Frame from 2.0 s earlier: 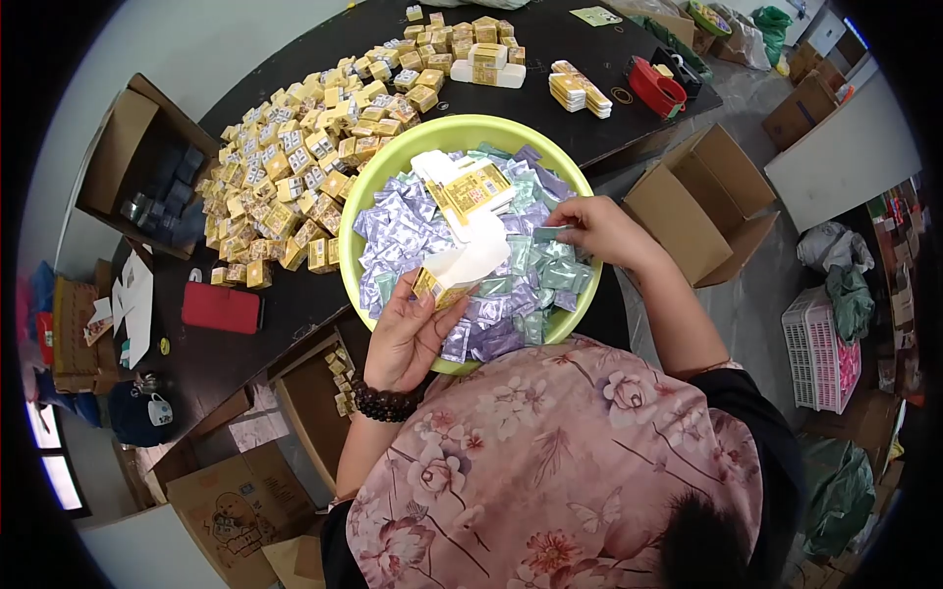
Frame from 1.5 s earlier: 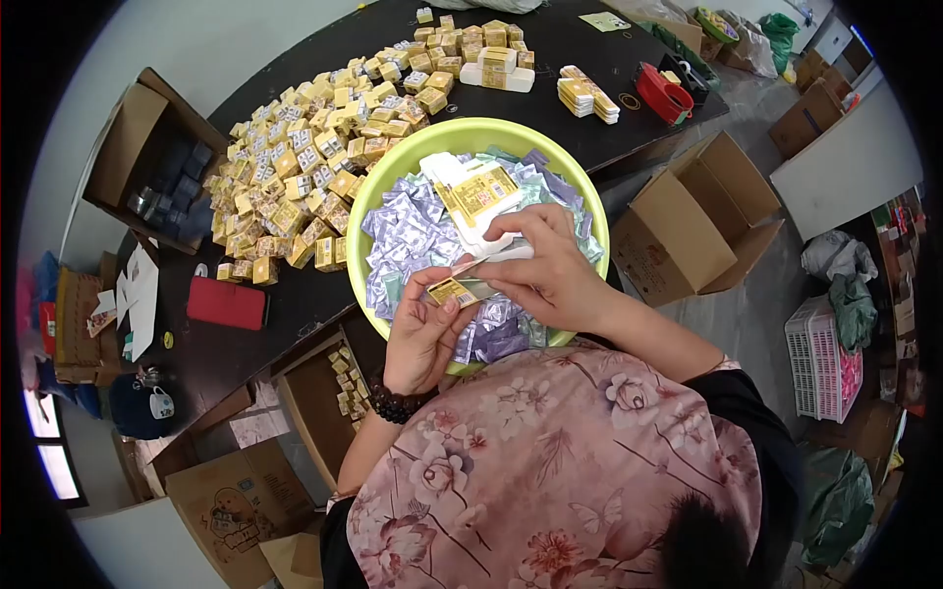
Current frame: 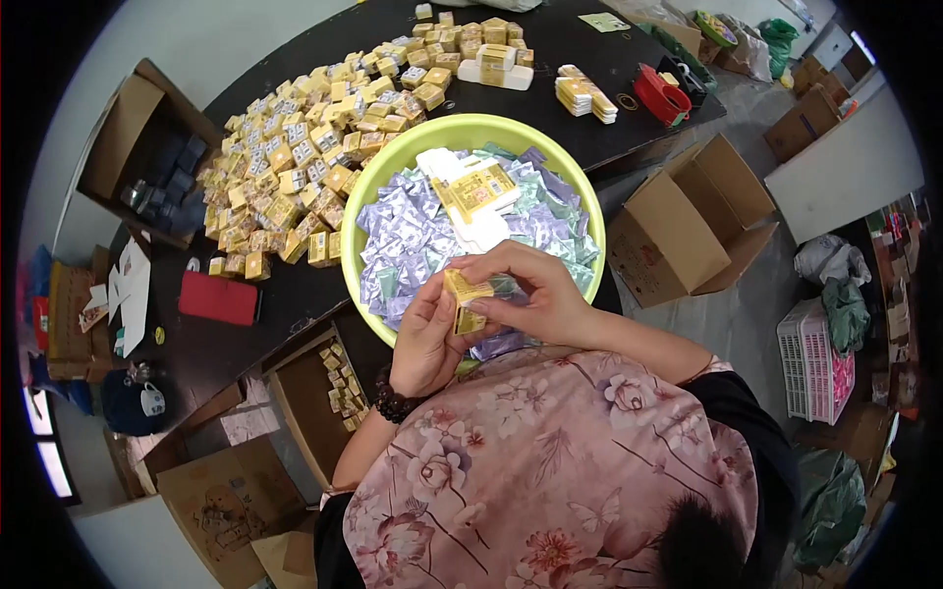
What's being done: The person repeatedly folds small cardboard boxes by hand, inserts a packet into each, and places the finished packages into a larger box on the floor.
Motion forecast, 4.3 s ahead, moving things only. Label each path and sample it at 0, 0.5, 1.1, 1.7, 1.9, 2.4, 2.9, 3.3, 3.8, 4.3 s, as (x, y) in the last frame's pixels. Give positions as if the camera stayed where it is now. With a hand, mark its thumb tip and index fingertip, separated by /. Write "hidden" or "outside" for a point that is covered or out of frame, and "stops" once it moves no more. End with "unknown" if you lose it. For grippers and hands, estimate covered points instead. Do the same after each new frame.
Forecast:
small yellow cardboard box: (467, 299) (429, 283) hidden hidden hidden hidden hidden hidden hidden hidden
small yellow cardboard box: (482, 190) (482, 190) (476, 193) (458, 261) (465, 258) (465, 288) (470, 285) (466, 299) (453, 279) (441, 266)
left hand: (442, 293)/(461, 264) (398, 281)/(417, 249) (323, 344)/(305, 326) (437, 255)/(424, 222) (471, 274)/(448, 226) (467, 300)/(459, 261) (475, 299)/(441, 254) (468, 296)/(463, 266) (442, 278)/(439, 242) (434, 267)/(434, 245)
right hand: (475, 308)/(471, 285) (460, 313)/(451, 291) (481, 184)/(498, 161) (481, 257)/(470, 235) (482, 267)/(475, 231) (483, 293)/(470, 270) (479, 283)/(474, 265) (490, 289)/(475, 277) (557, 183)/(558, 173) (499, 263)/(496, 252)

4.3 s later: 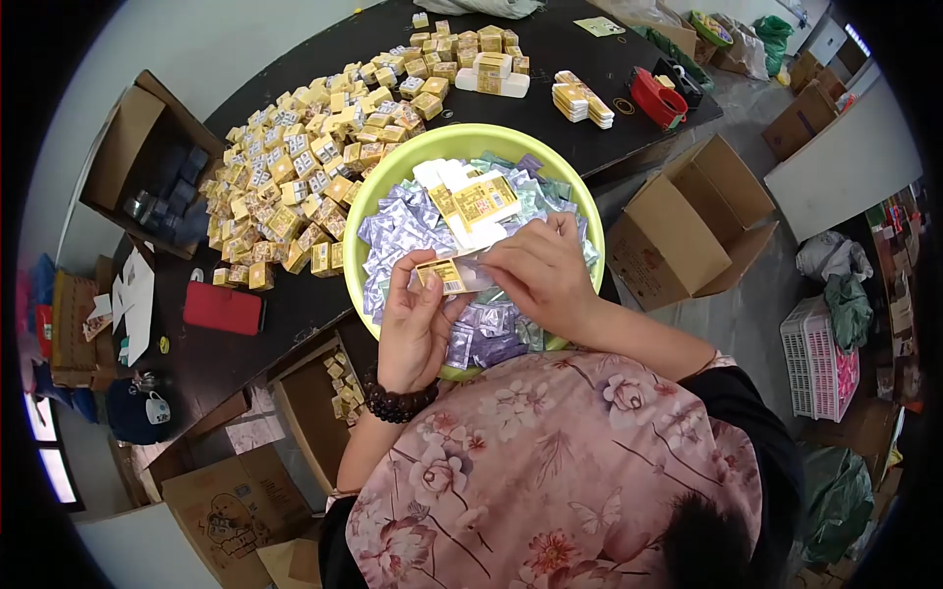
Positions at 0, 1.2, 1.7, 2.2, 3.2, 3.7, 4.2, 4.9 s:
small yellow cardboard box: (441, 275) (468, 293) (461, 294) (417, 322) hidden hidden hidden hidden
small yellow cardboard box: (483, 200) (483, 200) (483, 200) (483, 200) (471, 226) (457, 260) (465, 280) (471, 298)
left hand: (434, 276)/(433, 255) (447, 294)/(458, 264) (453, 299)/(448, 268) (407, 325)/(405, 297) (429, 271)/(405, 224) (467, 288)/(447, 239) (469, 311)/(454, 262) (470, 306)/(439, 266)
right hand: (497, 271)/(494, 261) (479, 308)/(485, 287) (475, 299)/(460, 278) (477, 255)/(474, 216) (506, 220)/(507, 205) (478, 285)/(469, 229) (486, 297)/(469, 250) (475, 293)/(475, 277)

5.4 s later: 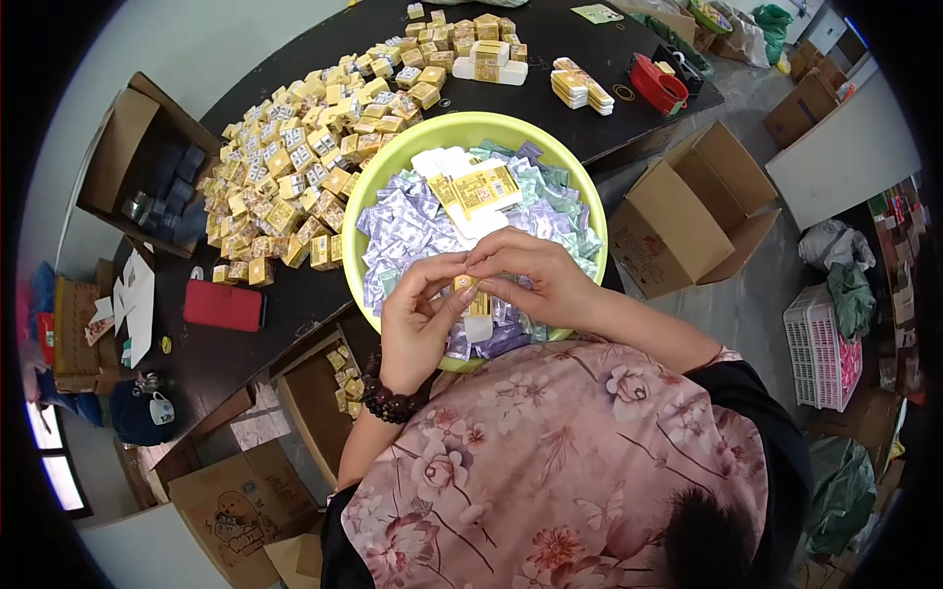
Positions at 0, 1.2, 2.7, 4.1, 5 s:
small yellow cardboard box: (471, 297) (436, 262) (460, 287) hidden hidden
small yellow cardboard box: (485, 187) (485, 187) (485, 187) (465, 260) (469, 294)
left hand: (468, 295)/(464, 265) (426, 266)/(424, 244) (456, 285)/(450, 258) (464, 279)/(439, 232) (468, 300)/(436, 265)
right hand: (484, 288)/(473, 278) (496, 271)/(481, 254) (481, 292)/(462, 276) (484, 279)/(482, 231) (481, 288)/(477, 269)

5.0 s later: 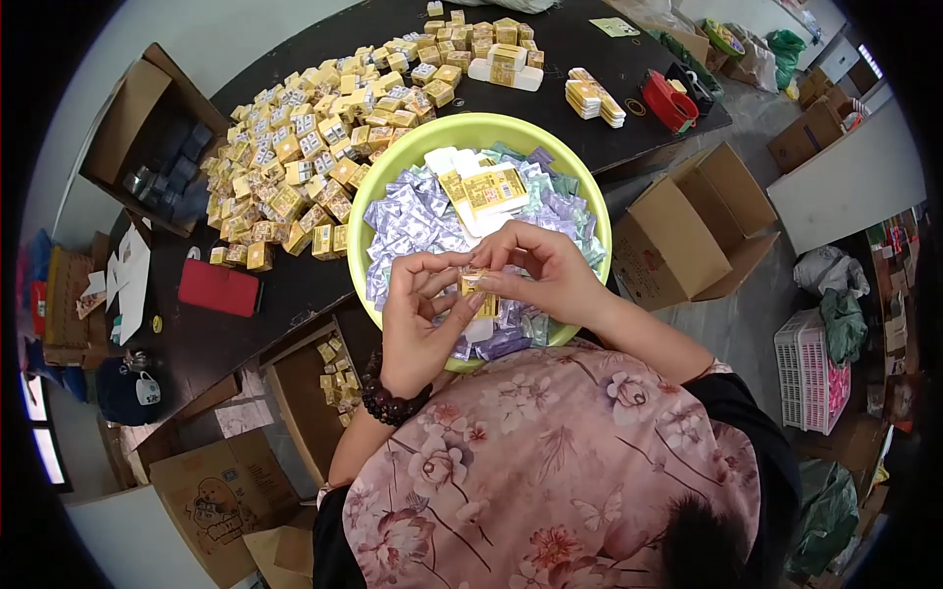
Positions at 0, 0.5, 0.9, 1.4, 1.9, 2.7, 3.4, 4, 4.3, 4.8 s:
small yellow cardboard box: (477, 293) (477, 298) (462, 282) (447, 260) (465, 283) (476, 281) (367, 331) hidden hidden hidden
small yellow cardboard box: (494, 188) (494, 188) (494, 188) (494, 188) (494, 188) (494, 188) (494, 188) (457, 256) (472, 262) (469, 305)
small green packet: hidden hidden hidden (486, 246) (473, 274) hidden hidden hidden hidden hidden
left hand: (477, 299)/(447, 261) (475, 302)/(464, 262) (459, 286)/(453, 244) (440, 263)/(434, 244) (434, 270)/(441, 258) (456, 284)/(463, 245) (370, 335)/(366, 305) (432, 261)/(422, 228) (470, 284)/(449, 228) (474, 308)/(465, 272)
right hand: (490, 288)/(489, 268) (494, 290)/(479, 278) (549, 184)/(556, 171) (501, 252)/(512, 236) (510, 273)/(493, 266) (487, 293)/(492, 272) (510, 182)/(524, 154) (497, 254)/(493, 242) (485, 275)/(484, 240) (495, 300)/(484, 284)

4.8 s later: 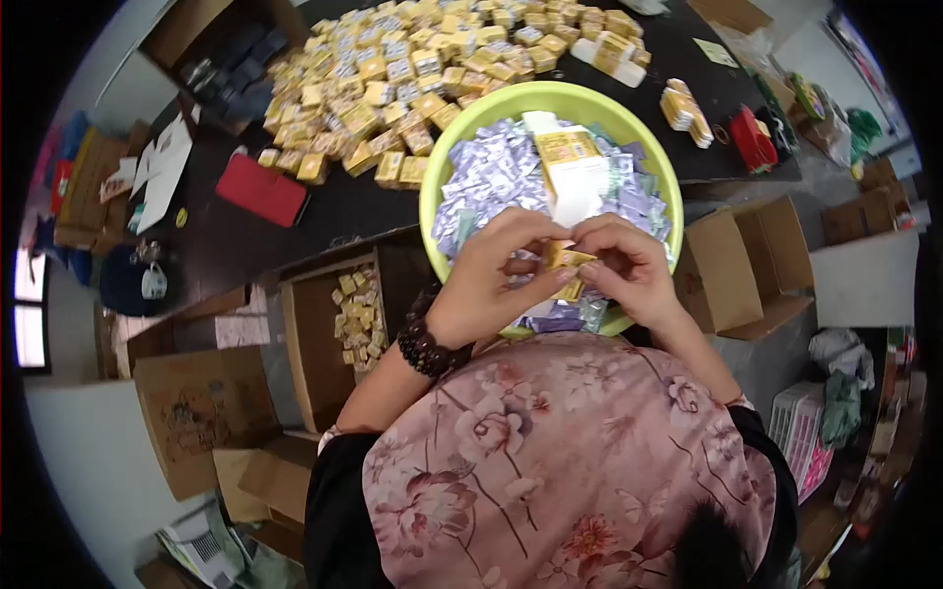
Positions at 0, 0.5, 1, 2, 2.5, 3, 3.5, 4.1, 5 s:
small yellow cardboard box: (569, 269) (523, 249) (554, 248) (502, 220) (538, 242) (562, 253) (563, 248) (511, 256) hidden
small green packet: hidden hidden hidden (608, 212) (553, 240) hidden hidden hidden hidden
left hand: (564, 274)/(566, 236) (532, 260)/(504, 210) (551, 270)/(530, 208) (483, 218)/(496, 200) (513, 226)/(527, 210) (536, 251)/(554, 229) (542, 249)/(550, 212) (494, 252)/(497, 220) (535, 177)/(529, 151)
right hand: (582, 273)/(578, 254) (556, 249)/(563, 227) (574, 247)/(568, 232) (611, 233)/(618, 220) (594, 259)/(580, 237) (564, 282)/(569, 256) (572, 261)/(574, 236) (560, 243)/(558, 213) (609, 132)/(615, 136)

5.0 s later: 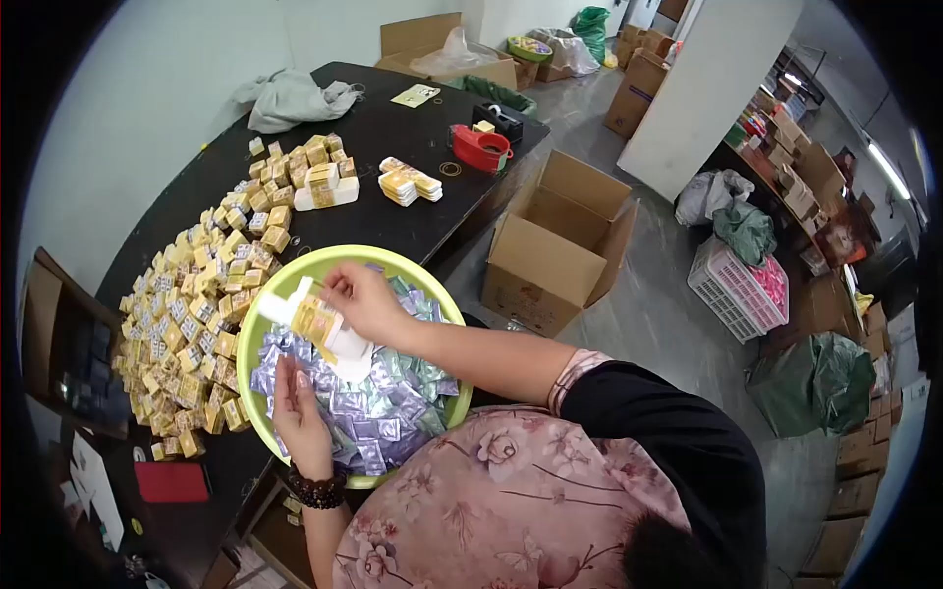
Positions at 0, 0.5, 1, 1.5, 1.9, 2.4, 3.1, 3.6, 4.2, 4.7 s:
small yellow cardboard box: (314, 320) (324, 385) (328, 396) (341, 421) (346, 430) (356, 434) (337, 434) (294, 426) (318, 408) hidden
left hand: (299, 375)/(286, 355) (320, 396)/(304, 363) (338, 410)/(300, 379) (344, 434)/(320, 406) (337, 424)/(303, 410) (349, 433)/(311, 404) (310, 424)/(293, 407) (291, 424)/(280, 407) (310, 426)/(297, 399) (315, 409)/(334, 387)
right hand: (321, 295)/(329, 291) (338, 408)/(320, 377) (351, 409)/(329, 369) (355, 425)/(339, 410) (347, 422)/(342, 403) (351, 424)/(347, 415) (395, 435)/(382, 417) (370, 387)/(377, 379) (367, 415)/(355, 401) (379, 467)/(371, 454)

